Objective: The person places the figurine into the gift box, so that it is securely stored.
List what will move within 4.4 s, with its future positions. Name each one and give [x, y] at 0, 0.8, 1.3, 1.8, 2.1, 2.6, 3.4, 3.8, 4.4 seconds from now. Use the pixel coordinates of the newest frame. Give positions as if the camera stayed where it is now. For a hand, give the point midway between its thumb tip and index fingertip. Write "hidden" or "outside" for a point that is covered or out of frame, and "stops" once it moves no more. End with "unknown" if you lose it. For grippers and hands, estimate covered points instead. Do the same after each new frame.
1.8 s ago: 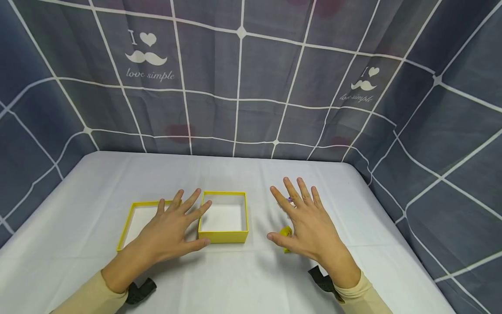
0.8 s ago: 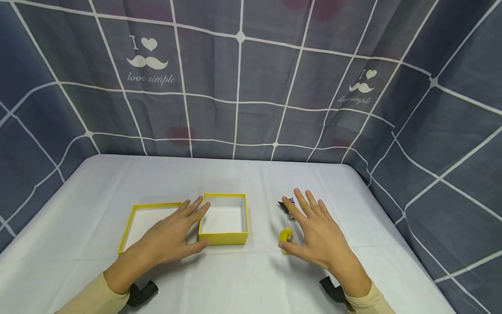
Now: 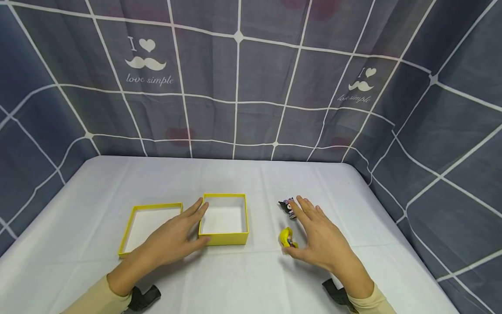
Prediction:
right hand: [287, 227] [291, 228] [290, 231] [286, 239] [289, 242] [286, 243] [283, 243] [282, 241] [280, 236]

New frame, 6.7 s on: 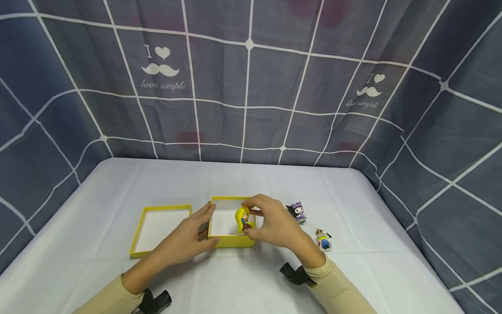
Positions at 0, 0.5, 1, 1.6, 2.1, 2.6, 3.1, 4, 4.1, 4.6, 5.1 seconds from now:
yellow-haired doll figurine: [243, 220] [234, 219] [228, 219] [220, 221] [218, 224] [219, 227] stops
right hand: [240, 221] [231, 221] [224, 222] [216, 225] [215, 227] [218, 229] [218, 229] [218, 232] [218, 232] [218, 229] [225, 224]

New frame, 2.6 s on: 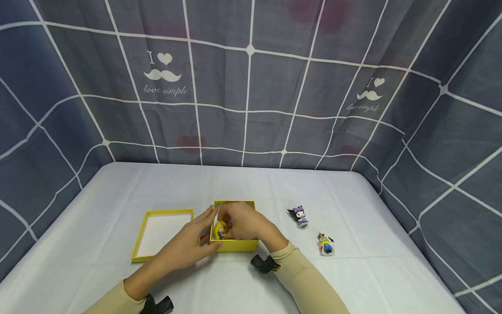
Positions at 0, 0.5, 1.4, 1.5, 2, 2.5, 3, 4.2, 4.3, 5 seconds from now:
right hand: [220, 233] [219, 233] [220, 236] [220, 236] [220, 233] [226, 228] [232, 228] [260, 217] [264, 216] [289, 213]

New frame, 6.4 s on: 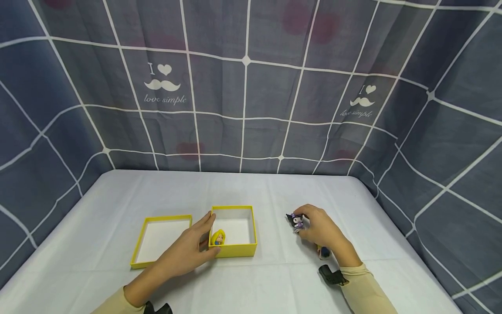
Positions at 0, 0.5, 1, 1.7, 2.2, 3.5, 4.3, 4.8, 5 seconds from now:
purple and black Kuromi figurine: [296, 222] [294, 224] [288, 222] [279, 216] [274, 218] [277, 234] [276, 235] [274, 230] [274, 227]
right hand: [296, 225] [293, 228] [288, 226] [278, 220] [274, 222] [277, 238] [276, 239] [274, 235] [274, 232]

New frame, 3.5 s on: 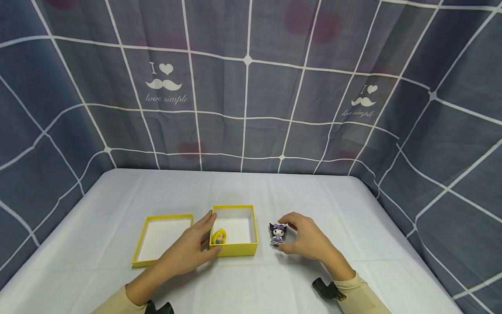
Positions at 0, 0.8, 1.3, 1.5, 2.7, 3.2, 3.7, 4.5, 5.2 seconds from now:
purple and black Kuromi figurine: [278, 234] [277, 234] [275, 229] [274, 227] [255, 218] [245, 217] [237, 220] [232, 224] [232, 226]
right hand: [278, 238] [277, 238] [275, 234] [274, 231] [254, 222] [244, 221] [235, 224] [229, 227] [228, 230]

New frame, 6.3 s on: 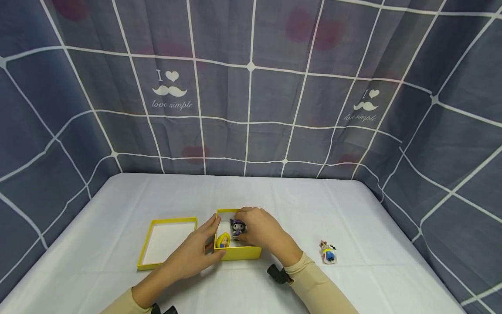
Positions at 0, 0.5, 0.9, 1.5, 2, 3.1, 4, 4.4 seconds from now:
right hand: [234, 231] [241, 226] [256, 223] [272, 225] [286, 228] [312, 241] [327, 252] [325, 255]

